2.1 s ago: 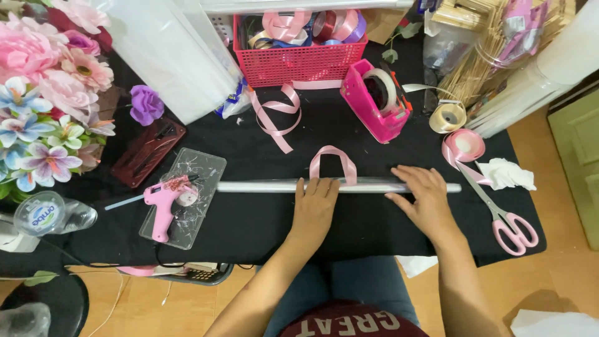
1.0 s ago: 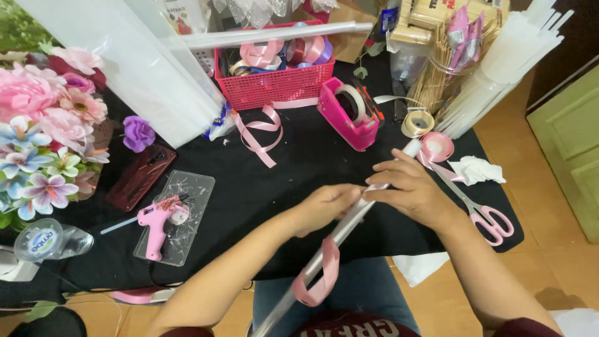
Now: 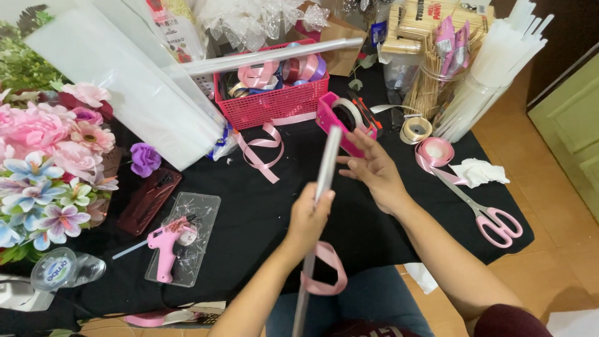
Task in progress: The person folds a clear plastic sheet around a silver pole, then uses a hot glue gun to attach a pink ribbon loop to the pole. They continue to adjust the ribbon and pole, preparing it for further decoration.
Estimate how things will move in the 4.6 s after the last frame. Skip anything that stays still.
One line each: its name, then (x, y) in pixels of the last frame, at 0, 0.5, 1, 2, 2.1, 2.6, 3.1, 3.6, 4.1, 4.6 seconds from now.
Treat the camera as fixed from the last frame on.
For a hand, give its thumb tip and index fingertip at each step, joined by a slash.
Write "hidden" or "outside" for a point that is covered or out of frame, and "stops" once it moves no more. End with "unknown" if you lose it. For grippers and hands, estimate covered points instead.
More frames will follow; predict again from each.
rolled clear plastic tube with pink ribbon loop: (314, 239) (279, 136) (303, 134) (270, 168) (274, 174) (283, 180) (308, 194) (317, 203) (325, 203) (336, 207)
left hand: (328, 192)/(328, 196) (273, 85)/(269, 78) (309, 105)/(304, 97) (201, 127)/(210, 131) (209, 129)/(220, 133) (221, 134)/(234, 144) (235, 147)/(250, 157) (291, 122)/(302, 132) (344, 129)/(352, 132) (343, 133)/(353, 135)
right hand: (350, 164)/(351, 135) (304, 229)/(297, 184) (296, 207)/(290, 191) (363, 210)/(362, 205) (362, 217)/(364, 210) (371, 223)/(372, 230) (397, 232)/(395, 238) (390, 147)/(390, 146) (363, 123)/(367, 127) (363, 122)/(370, 126)

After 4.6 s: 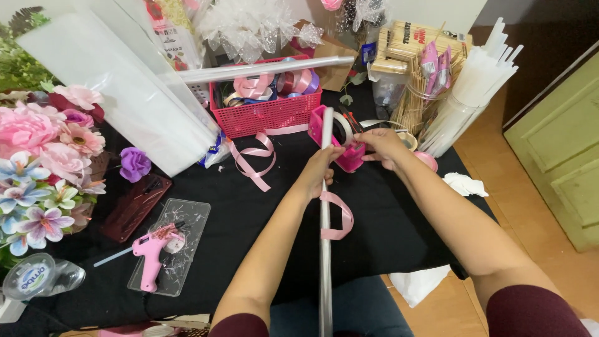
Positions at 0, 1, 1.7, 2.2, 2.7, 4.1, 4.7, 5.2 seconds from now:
rolled clear plastic tube with pink ribbon loop: (325, 217) (303, 230) (286, 261) (292, 281) (291, 291) (283, 288) (239, 188) (255, 183)
left hand: (333, 146)/(342, 148) (314, 149)/(326, 156) (311, 200)/(301, 207) (311, 207)/(309, 231) (315, 217)/(313, 234) (308, 214)/(309, 219) (119, 140)/(156, 132) (309, 210)/(305, 209)
right hand: (352, 136)/(358, 140) (365, 155)/(365, 153) (319, 198)/(315, 162) (336, 184)/(328, 181) (319, 187)/(313, 185) (333, 194)/(334, 158) (339, 251)/(332, 225) (348, 238)/(334, 226)

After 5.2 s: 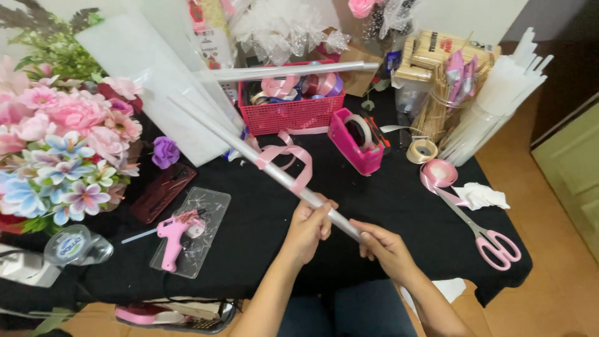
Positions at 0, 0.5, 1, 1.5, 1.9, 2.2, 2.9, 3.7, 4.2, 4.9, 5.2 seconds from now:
rolled clear plastic tube with pink ribbon loop: (278, 174) (296, 156) (315, 141) (318, 139) (318, 140) (318, 141) (301, 142) (299, 143) (307, 142) (312, 139) (308, 142)
left hand: (328, 203)/(324, 202) (342, 181)/(340, 176) (358, 162)/(354, 158) (362, 160)/(358, 156) (360, 161)/(356, 158) (359, 162)/(357, 160) (350, 157)/(348, 153) (347, 161)/(344, 160) (345, 166)/(342, 164) (350, 171)/(347, 168) (354, 172)/(350, 170)
right hand: (364, 234)/(351, 222) (373, 141)/(377, 146) (373, 138)/(377, 141) (381, 144)/(388, 147) (381, 147)/(386, 153) (382, 148)/(385, 153) (392, 152)/(395, 151) (389, 177)/(382, 166) (391, 172)/(362, 177) (383, 181)/(372, 175) (367, 189)/(365, 182)

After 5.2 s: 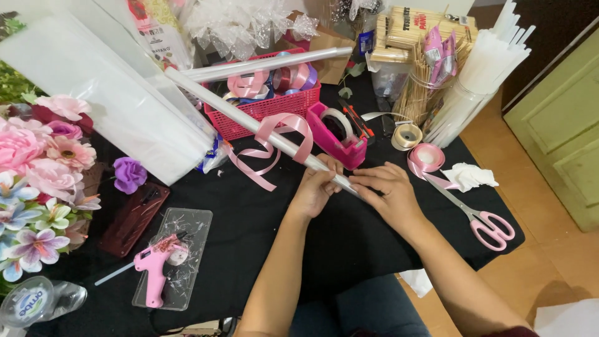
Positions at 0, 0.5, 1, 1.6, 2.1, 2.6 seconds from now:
rolled clear plastic tube with pink ribbon loop: (283, 144) (287, 143) (318, 208) (303, 245) (354, 283) (363, 264)
left hand: (337, 171)/(333, 169) (345, 176)/(345, 167) (247, 175)/(256, 164) (210, 255)/(222, 246) (165, 307)/(210, 268) (159, 311)/(216, 263)
right hand: (352, 188)/(350, 181) (354, 195)/(354, 181) (395, 241)/(388, 226) (429, 210)/(428, 196) (461, 211)/(464, 191) (476, 199)/(478, 179)

